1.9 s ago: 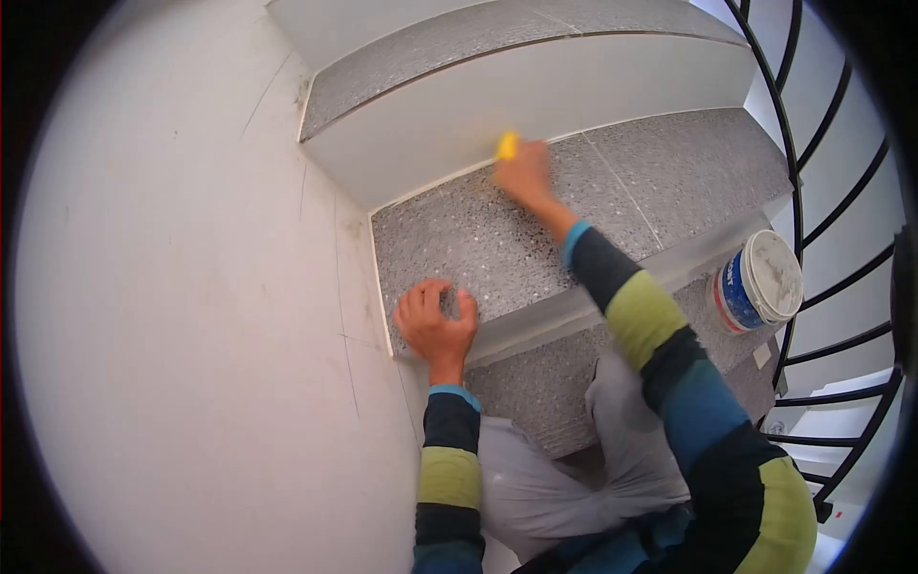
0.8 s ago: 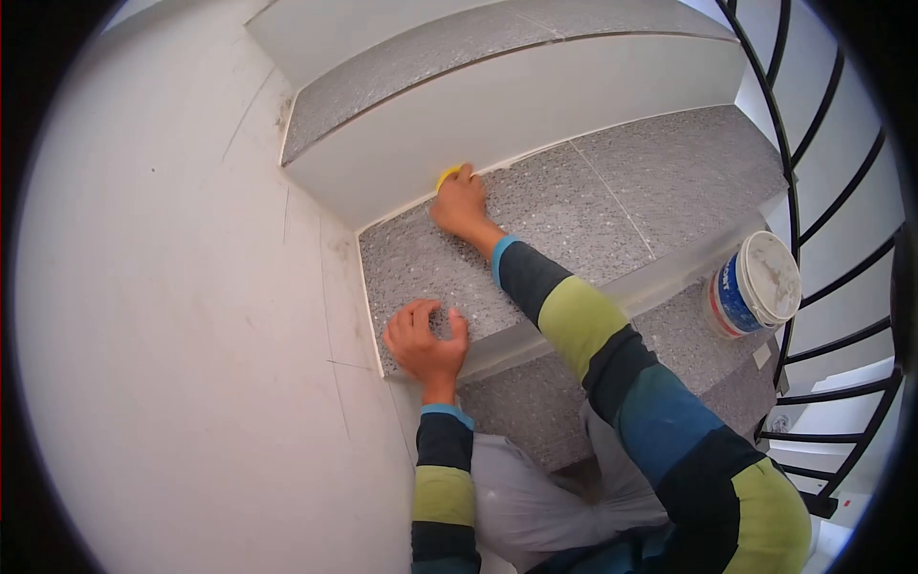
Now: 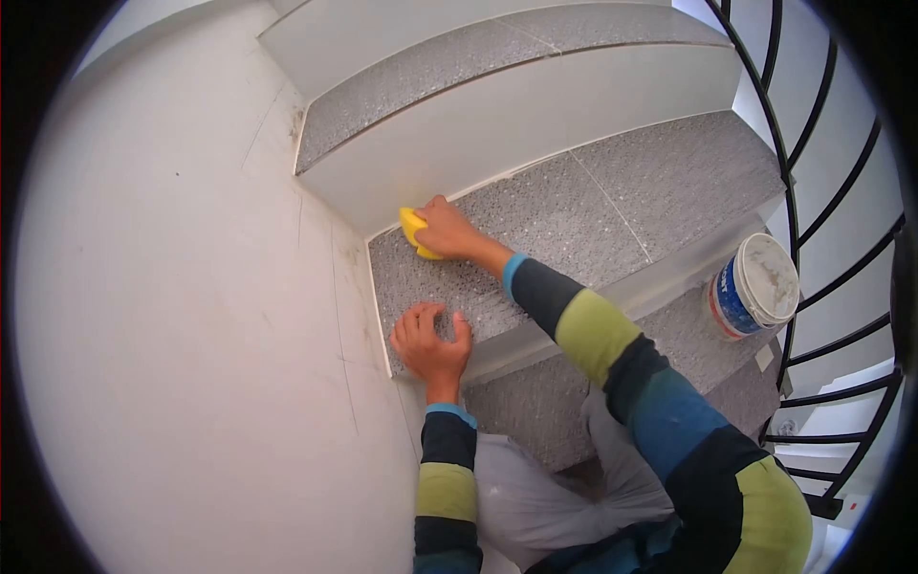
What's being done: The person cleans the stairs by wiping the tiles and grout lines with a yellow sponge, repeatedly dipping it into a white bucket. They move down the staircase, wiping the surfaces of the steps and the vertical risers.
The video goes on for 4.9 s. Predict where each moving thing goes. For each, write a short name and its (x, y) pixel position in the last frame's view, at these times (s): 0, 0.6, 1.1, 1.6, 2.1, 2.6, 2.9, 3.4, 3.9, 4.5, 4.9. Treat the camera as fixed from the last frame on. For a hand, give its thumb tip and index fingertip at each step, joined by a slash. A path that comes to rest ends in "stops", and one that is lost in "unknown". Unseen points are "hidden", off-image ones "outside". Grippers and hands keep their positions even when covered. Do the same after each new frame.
yellow sponge: (417, 232) (759, 279) (759, 276) (759, 273) (772, 269) (593, 197) (386, 234) (364, 237) (387, 224) (495, 177) (474, 217)
right hand: (420, 234)/(420, 216) (767, 272)/(770, 267) (739, 294)/(736, 273) (745, 283)/(741, 280) (764, 268)/(773, 259) (613, 219)/(583, 161) (399, 242)/(377, 213) (377, 239)/(369, 229) (406, 228)/(380, 215) (503, 192)/(498, 173) (492, 236)/(471, 200)

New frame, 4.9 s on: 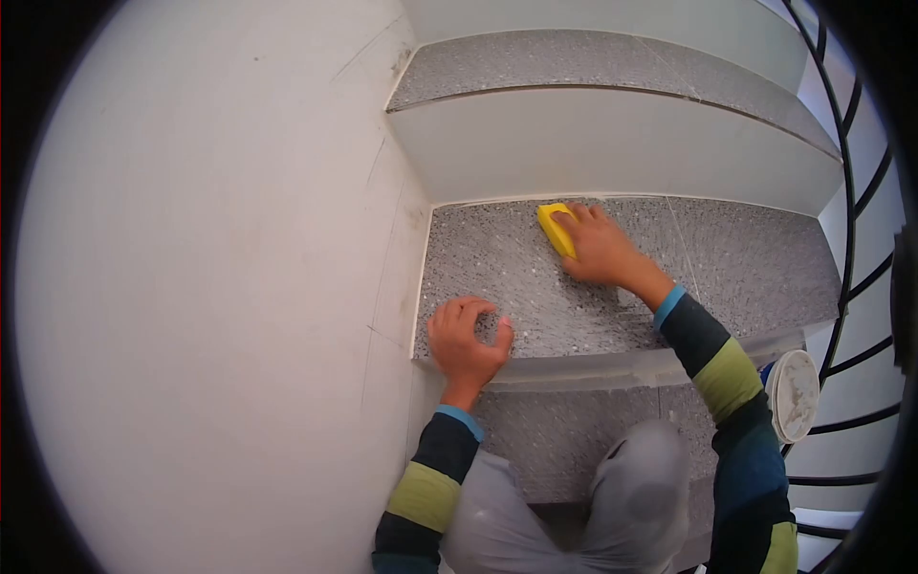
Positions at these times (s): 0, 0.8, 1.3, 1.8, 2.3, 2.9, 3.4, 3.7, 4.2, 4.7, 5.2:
yellow sponge: (558, 230) (436, 203) (482, 201) (470, 201) (495, 204) (515, 212) (471, 202) (493, 199) (483, 196) (523, 197) (480, 208)
left hand: (502, 317)/(491, 308) (501, 309)/(472, 282) (501, 312)/(469, 282) (527, 437)/(509, 429) (723, 535)/(720, 469) (537, 376)/(527, 357) (497, 383)/(489, 376) (485, 397)/(482, 391) (481, 390)/(478, 385) (473, 376)/(470, 372) (495, 208)/(453, 189)
right hand: (569, 255)/(561, 211) (453, 216)/(441, 195) (490, 213)/(487, 198) (480, 212)/(477, 199) (501, 215)/(498, 201) (521, 230)/(510, 196) (492, 215)/(467, 191) (503, 213)/(493, 199) (484, 207)/(479, 194) (531, 213)/(524, 187) (593, 240)/(579, 219)

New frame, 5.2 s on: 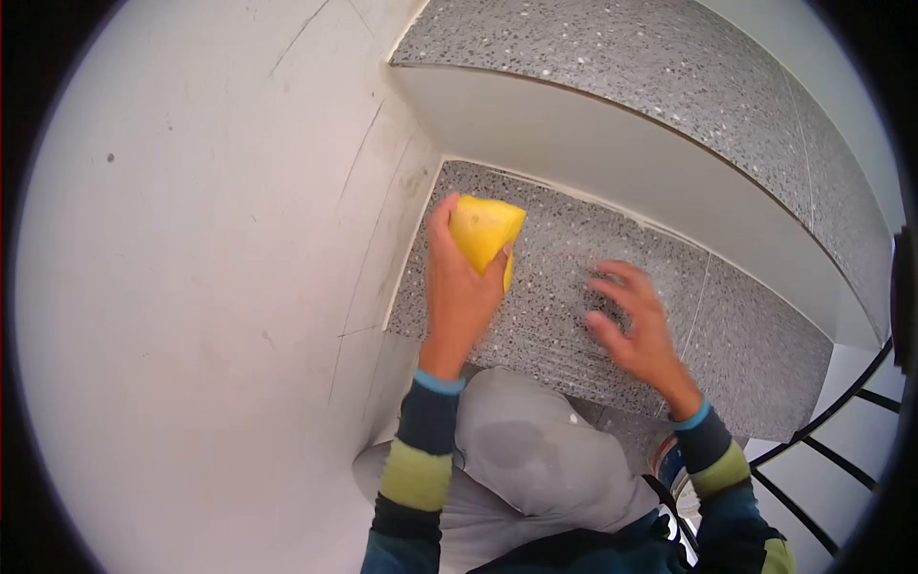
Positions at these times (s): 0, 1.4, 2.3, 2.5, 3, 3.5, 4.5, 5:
yellow sponge: (486, 234) (526, 182) (625, 240) (634, 294) (505, 312) (449, 164) (603, 210) (710, 488)
left hand: (504, 239)/(461, 195) (528, 201)/(526, 177) (612, 244)/(612, 220) (638, 282)/(622, 260) (416, 314)/(503, 277) (368, 363)/(419, 318) (371, 389)/(414, 347) (386, 376)/(445, 375)
right hand: (597, 317)/(596, 283) (731, 343)/(737, 329) (731, 344)/(739, 329) (714, 358)/(730, 317) (513, 353)/(500, 278) (462, 191)/(449, 159) (614, 233)/(614, 210) (709, 494)/(714, 477)

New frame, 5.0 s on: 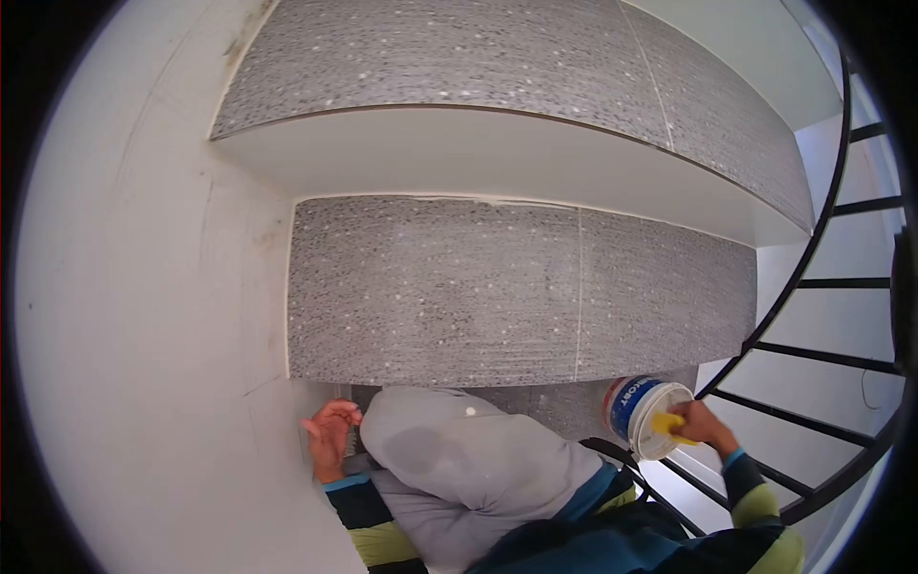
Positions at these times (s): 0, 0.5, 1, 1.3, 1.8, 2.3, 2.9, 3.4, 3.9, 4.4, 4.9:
yellow sponge: (670, 426) (660, 429) (652, 431) (647, 433) (658, 430) (670, 427) (285, 237) (534, 209) (390, 243) (501, 207) (387, 205)
left hand: (297, 421)/(352, 404) (327, 415)/(360, 411) (329, 407)/(362, 402) (333, 402)/(363, 399) (340, 402)/(369, 400) (347, 400)/(369, 402) (351, 402)/(372, 404) (343, 407)/(363, 405) (347, 402)/(366, 398) (344, 404)/(362, 399) (350, 400)/(369, 398)
right hand: (670, 432)/(670, 415) (631, 409)/(636, 388) (636, 403)/(639, 387) (630, 405)/(633, 390) (634, 408)/(637, 396) (667, 443)/(672, 418) (314, 251)/(281, 240) (544, 231)/(538, 204) (411, 266)/(380, 232) (517, 226)/(504, 198) (407, 221)/(398, 206)

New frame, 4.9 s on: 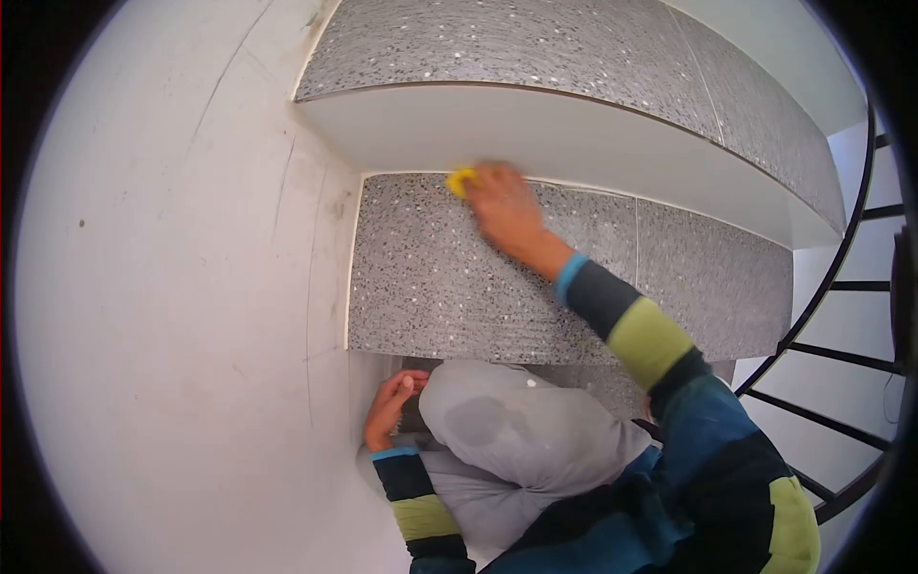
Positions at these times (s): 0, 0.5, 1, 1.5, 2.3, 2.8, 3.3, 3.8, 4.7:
yellow sponge: (462, 182) (439, 188) (522, 231) (384, 192) (384, 199) (580, 201) (535, 190) (480, 188) (640, 232)
right hand: (480, 198)/(472, 184) (469, 202)/(448, 182) (544, 246)/(519, 217) (402, 218)/(376, 184) (399, 214)/(380, 184) (592, 213)/(576, 185) (554, 204)/(541, 179) (503, 205)/(479, 183) (645, 242)/(657, 213)

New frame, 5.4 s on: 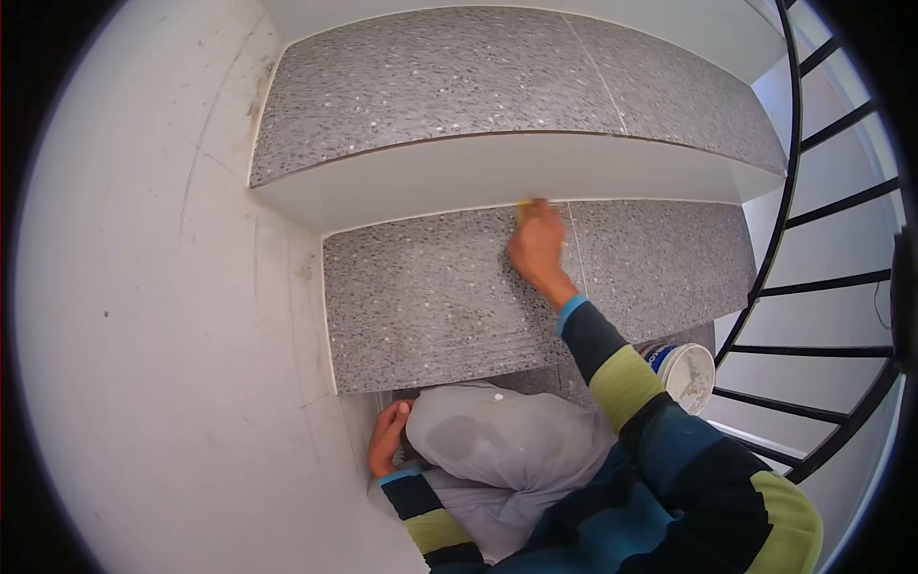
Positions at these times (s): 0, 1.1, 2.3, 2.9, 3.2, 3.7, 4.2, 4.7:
yellow sponge: (525, 211) (617, 209) (373, 255) (620, 211) (440, 251) (335, 246) (625, 214) (681, 389)
right hand: (522, 227)/(525, 205) (613, 224)/(620, 205) (395, 274)/(372, 253) (628, 226)/(618, 203) (475, 264)/(442, 246) (345, 255)/(338, 245) (635, 224)/(627, 210) (679, 393)/(680, 368)

